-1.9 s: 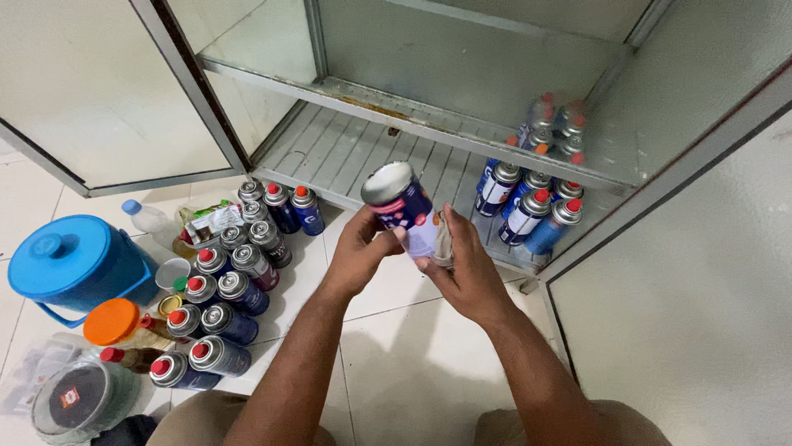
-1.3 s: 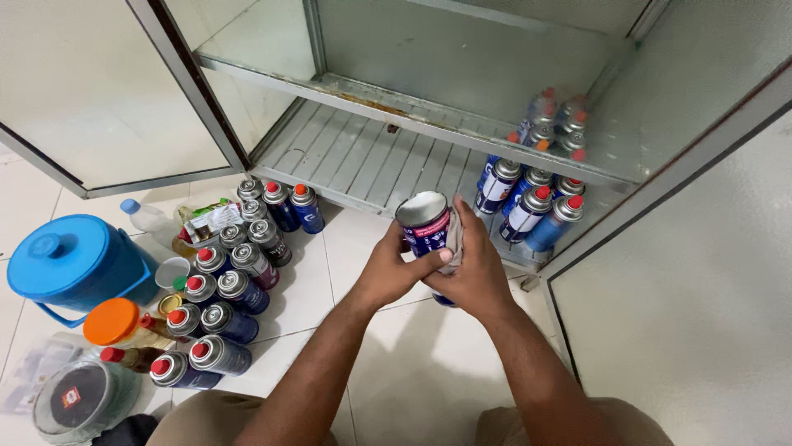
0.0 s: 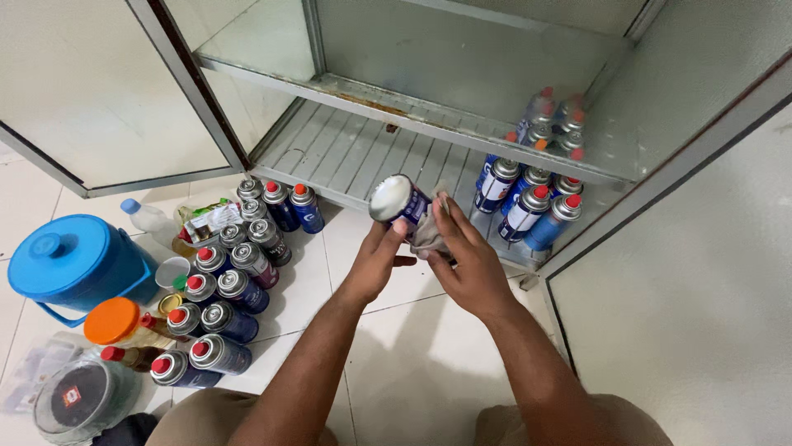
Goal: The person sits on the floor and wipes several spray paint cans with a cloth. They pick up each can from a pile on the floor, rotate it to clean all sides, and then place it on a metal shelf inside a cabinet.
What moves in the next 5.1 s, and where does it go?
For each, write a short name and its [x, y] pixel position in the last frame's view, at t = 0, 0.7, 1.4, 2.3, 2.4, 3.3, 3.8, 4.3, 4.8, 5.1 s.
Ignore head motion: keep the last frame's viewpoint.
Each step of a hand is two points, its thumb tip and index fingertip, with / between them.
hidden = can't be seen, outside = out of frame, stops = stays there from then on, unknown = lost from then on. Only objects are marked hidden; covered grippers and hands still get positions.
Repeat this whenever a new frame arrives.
blue and white gas can: [408, 213] [415, 230] [433, 248] [416, 218] [421, 222] [431, 230] [380, 201] [389, 203] [372, 202] [371, 200]
gray cloth: [428, 232] [437, 226] [457, 225] [439, 226] [446, 226] [464, 224] [424, 236] [454, 232] [431, 230] [428, 228]
left hand: [400, 221]/[406, 207] [415, 228]/[409, 205] [433, 250]/[423, 201] [406, 232]/[395, 188] [416, 238]/[398, 190] [433, 252]/[403, 186] [384, 207]/[363, 191] [382, 205]/[384, 199] [372, 201]/[364, 201] [367, 199]/[375, 201]
right hand: [427, 254]/[436, 199] [437, 241]/[448, 192] [460, 226]/[468, 188] [437, 242]/[454, 192] [443, 237]/[461, 188] [463, 231]/[455, 207] [427, 255]/[432, 201] [455, 231]/[441, 218] [434, 258]/[428, 212] [431, 257]/[428, 211]

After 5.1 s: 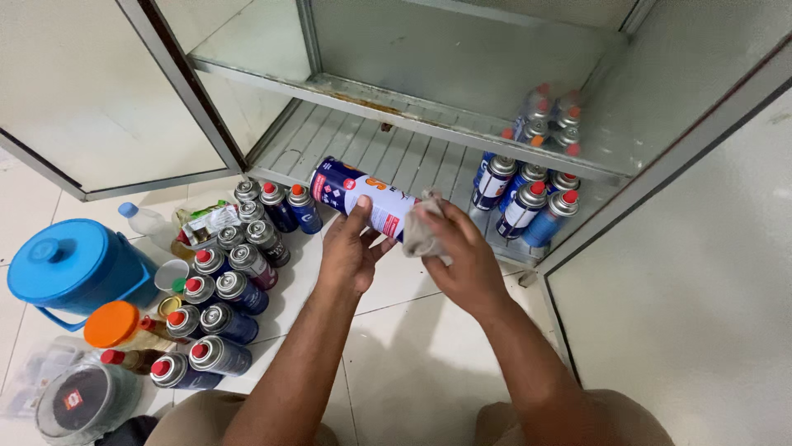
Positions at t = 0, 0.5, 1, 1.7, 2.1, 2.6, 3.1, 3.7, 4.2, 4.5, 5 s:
blue and white gas can: [366, 199] [390, 200] [371, 197] [429, 225] [412, 214] [388, 214] [428, 237] [394, 223] [428, 238] [429, 232] [402, 209]
gray cloth: [423, 227] [459, 232] [427, 230] [460, 214] [444, 218] [421, 240] [453, 218] [417, 243] [450, 217] [462, 212] [437, 225]
left hand: [362, 199]/[371, 200] [378, 217]/[385, 195] [389, 212]/[361, 186] [428, 251]/[409, 200] [417, 231]/[405, 198] [403, 218]/[380, 208] [433, 249]/[423, 206] [369, 208]/[392, 196] [437, 256]/[411, 198] [434, 252]/[409, 192] [404, 231]/[389, 188]
right hand: [428, 256]/[423, 210] [468, 226]/[442, 218] [432, 254]/[430, 207] [453, 229]/[463, 188] [440, 234]/[441, 193] [427, 258]/[422, 204] [453, 234]/[460, 187] [420, 268]/[409, 217] [456, 229]/[466, 182] [458, 221]/[466, 185] [437, 239]/[435, 204]

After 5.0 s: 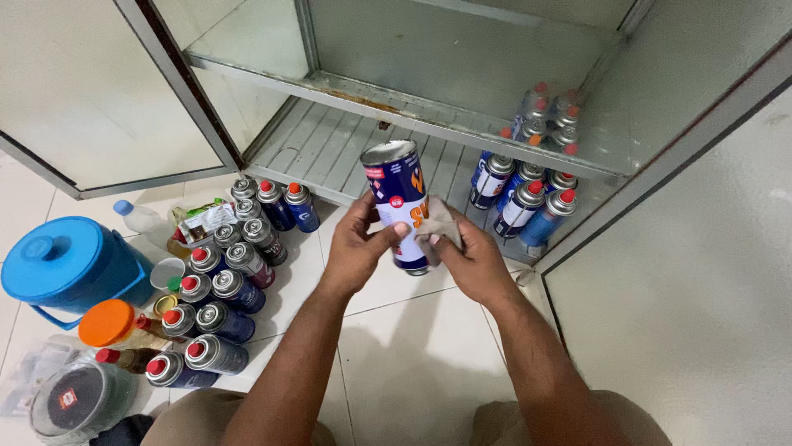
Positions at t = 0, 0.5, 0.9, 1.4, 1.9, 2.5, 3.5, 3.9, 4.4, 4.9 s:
blue and white gas can: [401, 207] [426, 235] [406, 211] [466, 220] [474, 230] [459, 242] [484, 213] [485, 205] stops
gray cloth: [436, 223] [472, 206] [444, 239] [512, 215] [503, 234] [472, 282] [478, 246] [474, 248] [472, 253] [477, 248]
left hand: [403, 229]/[388, 186] [435, 262]/[417, 202] [415, 225]/[399, 184] [468, 259]/[454, 201] [460, 265]/[463, 210] [443, 226]/[454, 232] [463, 208]/[474, 220] [468, 210]/[477, 219] [463, 216]/[468, 224] [464, 214]/[472, 217]
right hand: [435, 237]/[435, 203] [463, 215]/[458, 193] [442, 245]/[433, 227] [508, 226]/[517, 195] [501, 245]/[507, 238] [481, 263]/[470, 243] [489, 240]/[491, 219] [486, 243]/[494, 218] [485, 248]/[484, 232] [483, 247]/[483, 232]

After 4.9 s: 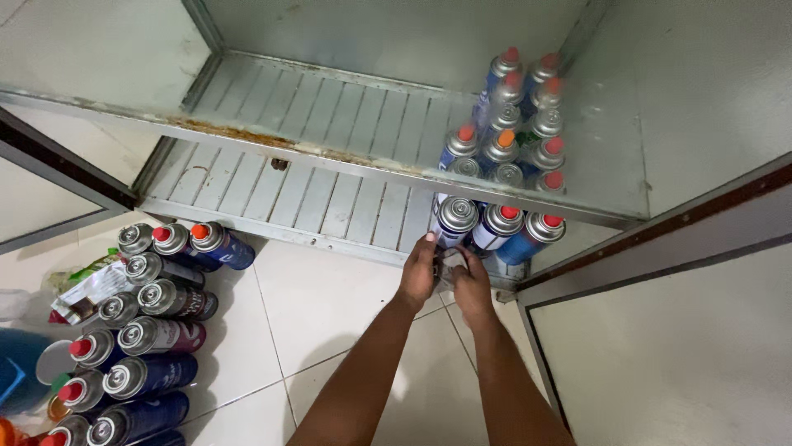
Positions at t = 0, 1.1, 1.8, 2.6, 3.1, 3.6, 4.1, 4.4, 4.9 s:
blue and white gas can: [453, 225] [453, 209] [455, 206] [462, 200] stops
gray cloth: [449, 269] [448, 250] [448, 251] [355, 302] [249, 341] [234, 331] [269, 323] [308, 295] [406, 302]
pink and white gas can: [162, 336] [162, 336] [162, 336] [162, 336] [162, 336] [162, 336] [193, 331] [302, 302] [399, 268]
left hand: [428, 236]/[440, 233] [432, 219]/[445, 223] [430, 219]/[451, 233] [323, 267]/[340, 268] [203, 328]/[179, 320] [168, 339]/[146, 317] [210, 337]/[183, 319] [281, 307]/[264, 309] [373, 307]/[377, 301]
right hand: [457, 270]/[455, 248] [451, 252]/[456, 224] [451, 254]/[456, 226] [363, 289]/[353, 284] [252, 327]/[243, 320] [238, 327]/[233, 321] [274, 321]/[270, 314] [315, 311]/[311, 284] [398, 320]/[414, 285]

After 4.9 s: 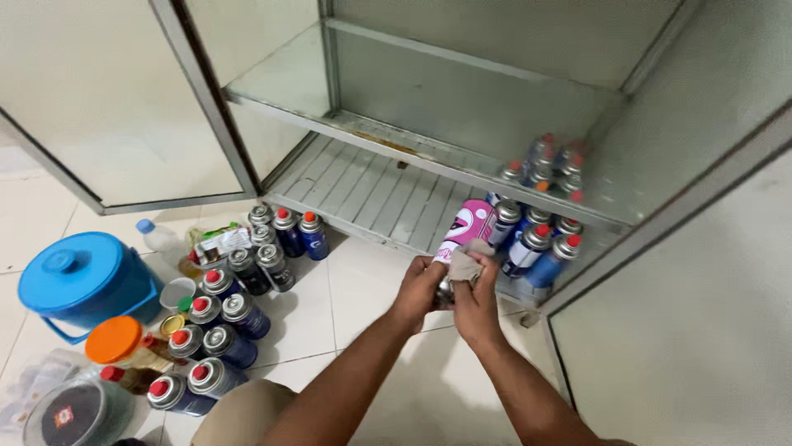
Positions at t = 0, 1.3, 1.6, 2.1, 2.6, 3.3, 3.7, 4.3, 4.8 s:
gray cloth: [467, 261] [460, 267] [430, 284] [497, 255] [452, 270] [520, 270] [515, 263] [517, 265] [506, 264]
pink and white gas can: [463, 242] [442, 260] [419, 253] [458, 301] [440, 271] [454, 309] [457, 297] [457, 304] [456, 293]
left hand: [442, 263]/[441, 267] [429, 254]/[440, 262] [413, 247]/[418, 250] [451, 290]/[460, 281] [422, 259]/[435, 261] [443, 266]/[480, 312] [471, 286]/[457, 281] [461, 272]/[478, 284] [486, 314]/[443, 251]
right hand: [460, 273]/[474, 251] [452, 283]/[471, 246] [424, 307]/[455, 258] [515, 254]/[488, 235] [435, 292]/[472, 249] [521, 265]/[517, 245] [505, 255]/[508, 251] [512, 254]/[506, 252] [499, 245]/[496, 245]

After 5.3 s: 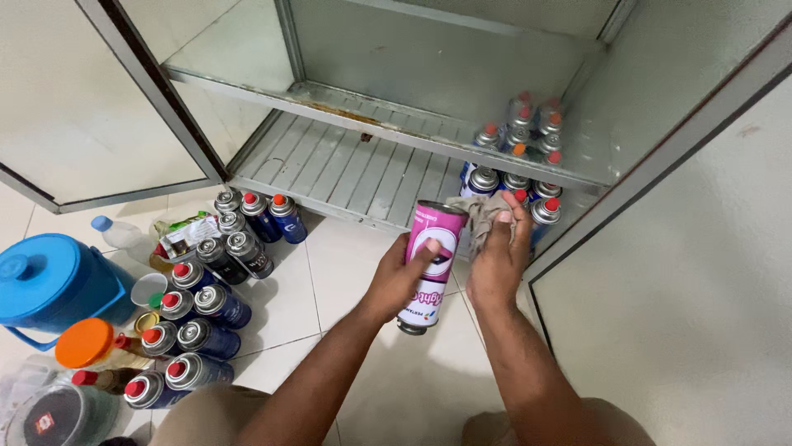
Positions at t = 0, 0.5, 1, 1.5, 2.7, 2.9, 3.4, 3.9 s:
gray cloth: [483, 217] [399, 257] [421, 244] [429, 240] [458, 236] [452, 239] [433, 229] [442, 249]
pink and white gas can: [429, 266] [385, 229] [405, 247] [410, 256] [428, 231] [418, 221] [395, 214] [418, 232]
left hand: [433, 242]/[432, 243] [394, 218]/[391, 205] [378, 219]/[410, 215] [401, 228]/[411, 211] [438, 264]/[407, 196] [429, 247]/[394, 193] [399, 219]/[378, 197] [431, 251]/[419, 211]
right hand: [506, 214]/[501, 193] [404, 283]/[407, 231] [417, 256]/[448, 209] [425, 248]/[442, 210] [472, 228]/[457, 204] [461, 232]/[453, 205] [430, 251]/[445, 205] [420, 259]/[449, 205]

